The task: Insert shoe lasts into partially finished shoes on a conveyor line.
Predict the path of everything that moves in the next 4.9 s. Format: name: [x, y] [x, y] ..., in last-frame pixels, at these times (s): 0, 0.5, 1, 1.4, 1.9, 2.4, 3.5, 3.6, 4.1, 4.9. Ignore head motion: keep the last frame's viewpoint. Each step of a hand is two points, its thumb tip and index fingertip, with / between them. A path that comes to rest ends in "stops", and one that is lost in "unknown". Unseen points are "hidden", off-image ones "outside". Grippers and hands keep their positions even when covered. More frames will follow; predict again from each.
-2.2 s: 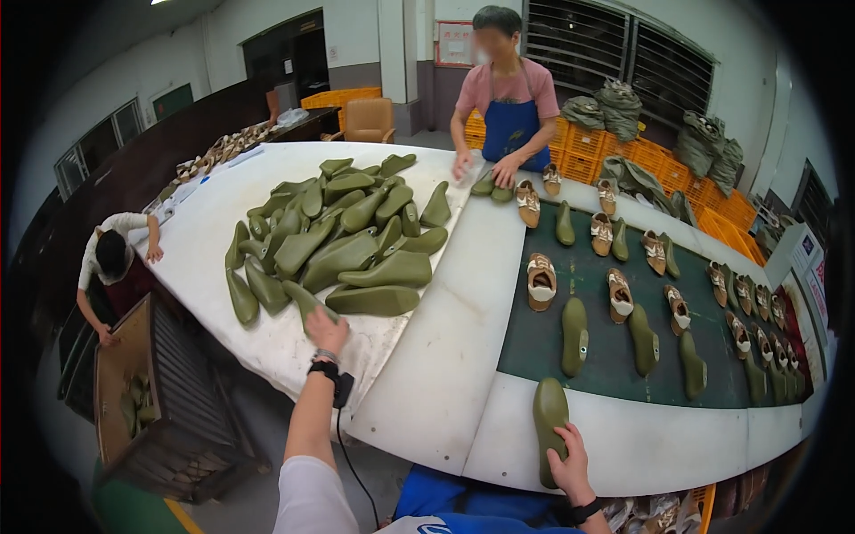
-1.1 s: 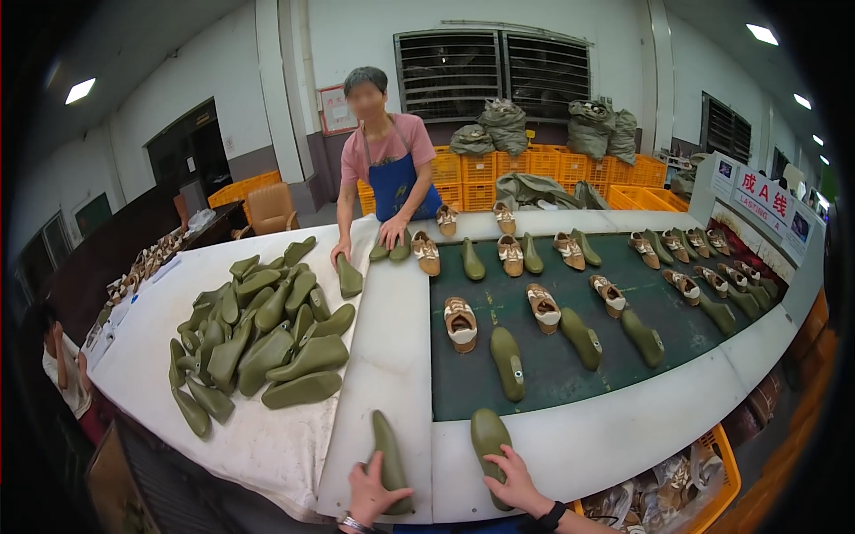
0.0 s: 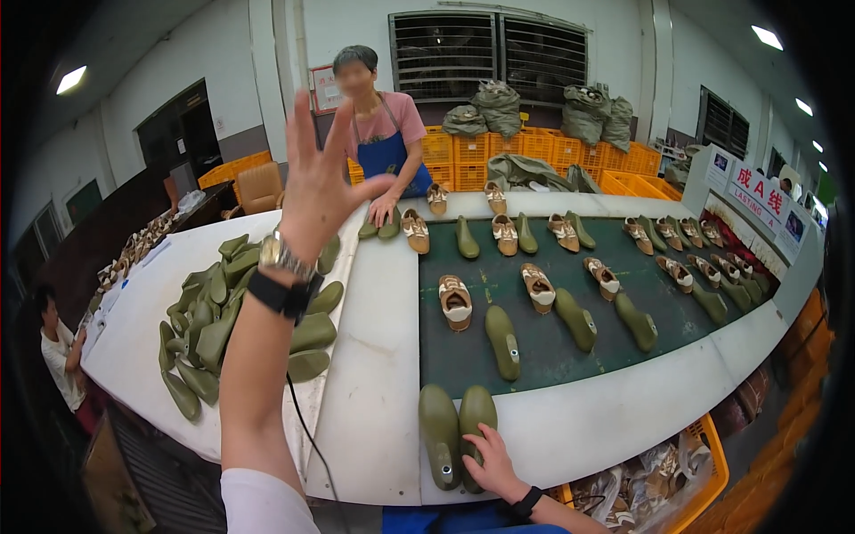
green shoe last: [478, 434] [479, 434] [479, 435] [474, 430] [475, 427] [482, 420] stops
green shoe last: [440, 435] [440, 435] [440, 435] [440, 435] [440, 435] [442, 422] [438, 422] [438, 422] [442, 414] [442, 414]
green shoe last: [305, 366] [298, 365] [305, 384] [334, 416] [388, 425] [408, 419] stops
green shoe last: [311, 332] [311, 332] [311, 332] [311, 332] [311, 332] [311, 332] [369, 427] [372, 426] [376, 410] [376, 410]
green shoe last: [325, 300] [325, 300] [325, 300] [325, 300] [325, 300] [325, 300] [325, 300] [325, 300] [325, 300] [316, 328]
left hand: [389, 183]/[357, 101] [317, 372]/[303, 350] [332, 375]/[317, 369] [348, 429]/[340, 399] [392, 445]/[366, 425] [355, 390]/[342, 366] [374, 459]/[377, 421] [388, 458]/[378, 420] [345, 351]/[334, 319] [314, 346]/[300, 339]
right hand: [466, 458]/[467, 438] [467, 463]/[470, 442] [466, 460]/[468, 441] [458, 456]/[460, 436] [451, 455]/[460, 429] [434, 452]/[443, 431] [429, 450]/[436, 431] [431, 446]/[438, 427] stops

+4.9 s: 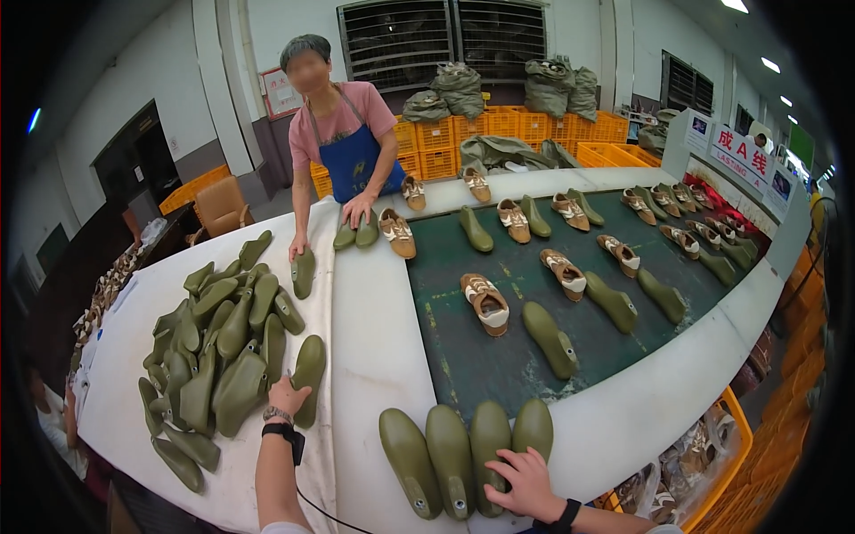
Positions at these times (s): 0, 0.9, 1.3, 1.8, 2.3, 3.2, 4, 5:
green shoe last: [307, 378] [371, 474] [371, 474] [369, 449] [372, 458] [361, 458] stops
green shoe last: [272, 346] [272, 346] [272, 346] [272, 346] [272, 346] [275, 337] [327, 379] [368, 338]
green shoe last: [303, 271] [303, 271] [303, 271] [303, 271] [303, 271] [303, 271] [303, 271] [335, 328]
left hand: [308, 393]/[288, 387] [344, 363]/[348, 348] [201, 466]/[198, 454] [403, 446]/[392, 428] [391, 497]/[361, 451] [289, 360]/[280, 344] [336, 391]/[321, 372] [365, 328]/[343, 313]

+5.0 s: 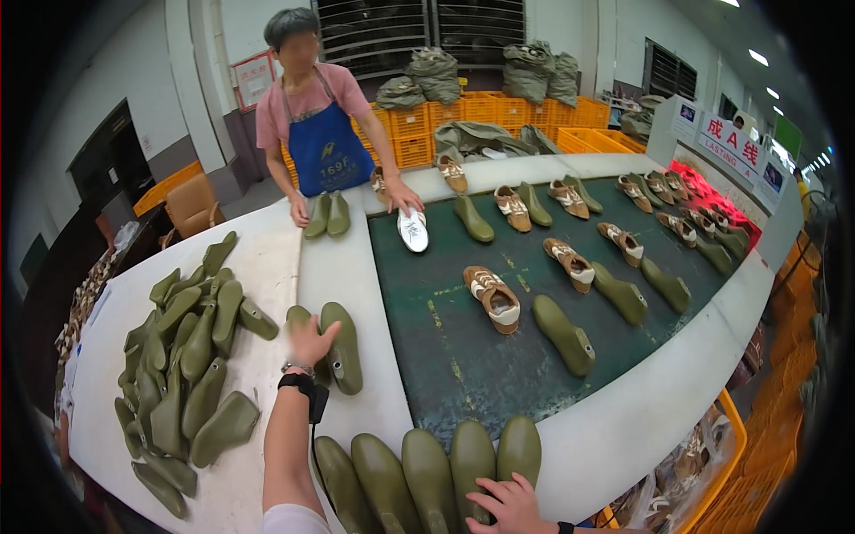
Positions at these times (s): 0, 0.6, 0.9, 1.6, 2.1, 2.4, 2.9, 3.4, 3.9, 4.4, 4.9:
green shoe last: [518, 457] [518, 457] [518, 457] [522, 457] [468, 341] [438, 347] [447, 350] [444, 347] [508, 370] stops
green shoe last: [342, 347] [353, 376] stops
green shoe last: [305, 340] [314, 371] [321, 382] stops
tan and white sneaker upper: hidden hidden hidden hidden hidden hidden hidden hidden hidden [698, 454] [710, 482]
left hand: [338, 336]/[315, 319] [356, 385]/[330, 359] [360, 458]/[351, 416] outside/[407, 516] outside outside outside outside/[345, 533] outside outside/[560, 520] [594, 529]/[610, 500]
right hand: [474, 519]/[478, 495] [460, 509]/[465, 489] [463, 503]/[466, 484] [541, 482]/[545, 452] [482, 338]/[481, 329] [442, 373]/[451, 351] [451, 380]/[451, 348] [449, 381]/[447, 350] [657, 425]/[647, 430] [686, 459]/[696, 458] [695, 506]/[694, 486]

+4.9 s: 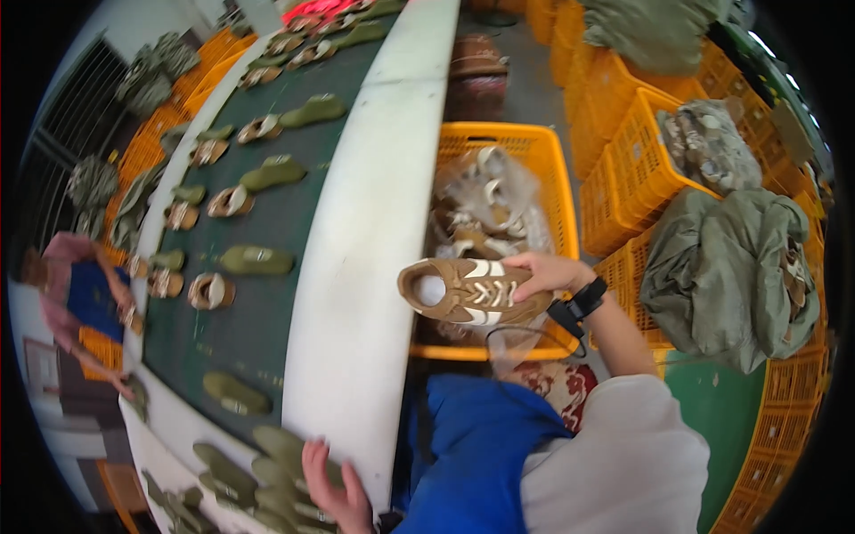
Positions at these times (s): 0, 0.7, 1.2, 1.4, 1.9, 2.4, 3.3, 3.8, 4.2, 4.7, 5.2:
green shoe last: [223, 470] [223, 470] [223, 470] [223, 470] [226, 467] [228, 465] [230, 454] stops
tan and white sneaker upper: [470, 291] [215, 505] [193, 401] [199, 386] [188, 396] stops
green shoe last: outside outside outside outside outside outside outside outside outside outside [245, 517]
left hand: [346, 463]/[316, 442] [270, 511]/[236, 512] [222, 407]/[212, 415] [224, 400]/[224, 410] [212, 414]/[204, 423] [244, 475]/[243, 482] [254, 531]/outside outside [263, 529]/[239, 523] outside outside
right hand: [511, 300]/[489, 278] [372, 320]/[360, 302] [397, 318]/[385, 305] stops

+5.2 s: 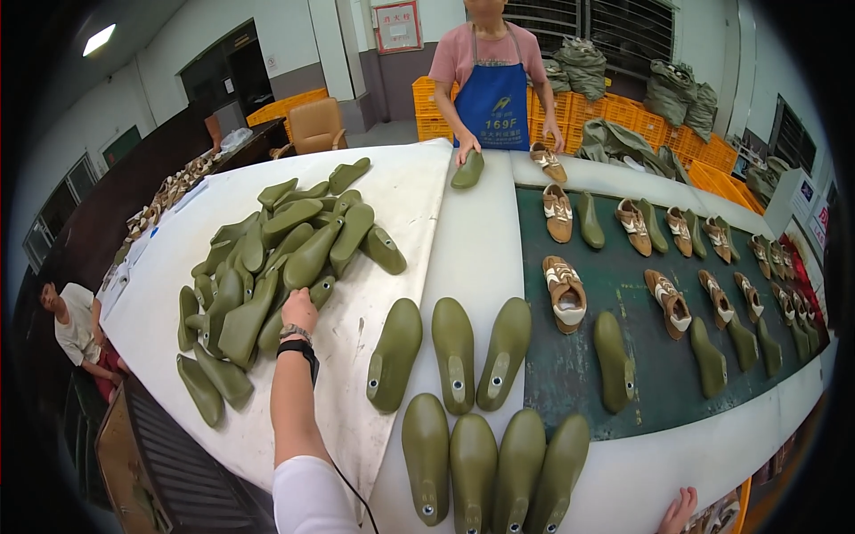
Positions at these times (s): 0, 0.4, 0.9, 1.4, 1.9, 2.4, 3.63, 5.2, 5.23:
green shoe last: [297, 312] [320, 309] [322, 335] [422, 174] stops
green shoe last: [311, 255] [311, 255] [311, 255] [382, 226] [423, 231] [377, 188] stops
green shoe last: hidden [299, 282] [299, 282] [299, 282] [299, 282] [339, 257] [349, 356] stops
green shoe last: hidden hidden hidden [298, 282] [298, 282] [298, 282] [275, 286] [321, 351] [321, 351]
left hand: [313, 304]/[307, 296] [314, 320]/[309, 305] [304, 355]/[312, 359] [374, 262]/[371, 255] [393, 271]/[383, 252] [331, 303]/[313, 277] [278, 326]/[278, 323] [251, 339]/[234, 328] [253, 336]/[236, 326]

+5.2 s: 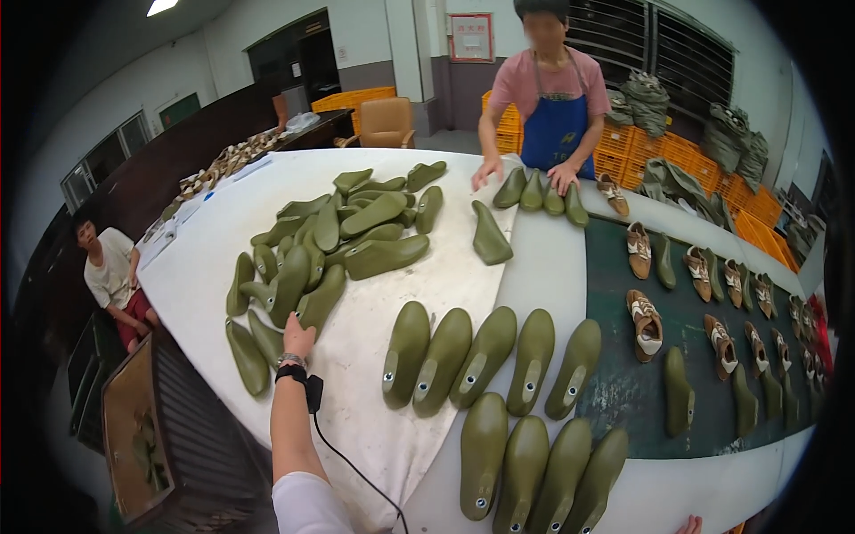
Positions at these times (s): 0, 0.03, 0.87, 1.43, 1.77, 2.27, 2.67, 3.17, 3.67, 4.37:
green shoe last: [318, 303] [321, 302] [385, 292] [456, 255] [456, 255] [456, 255] [456, 255] [456, 255] [456, 255] hidden
green shoe last: [267, 339] [267, 339] [267, 339] [274, 344] [300, 372] [360, 369] [379, 340] [355, 352] stops
green shoe last: [247, 358] [247, 358] [247, 358] [247, 358] [247, 358] [247, 358] [247, 358] [244, 347] [262, 372] outside
left hand: [310, 327]/[292, 312] [312, 324]/[294, 310] [360, 273]/[357, 266] [290, 360]/[259, 346] [312, 400]/[287, 379] [364, 400]/[344, 365] [384, 386]/[356, 338] [270, 358]/[242, 343] [272, 401]/[262, 392] outside
right hand: [683, 528]/[692, 516] [683, 528]/[692, 517] [681, 529]/[689, 518] [682, 523]/[690, 512] [681, 519]/[690, 508] [681, 515]/[689, 504] [684, 517]/[691, 506] [684, 521]/[693, 510] [679, 527]/[690, 514] [689, 518]/[670, 507]

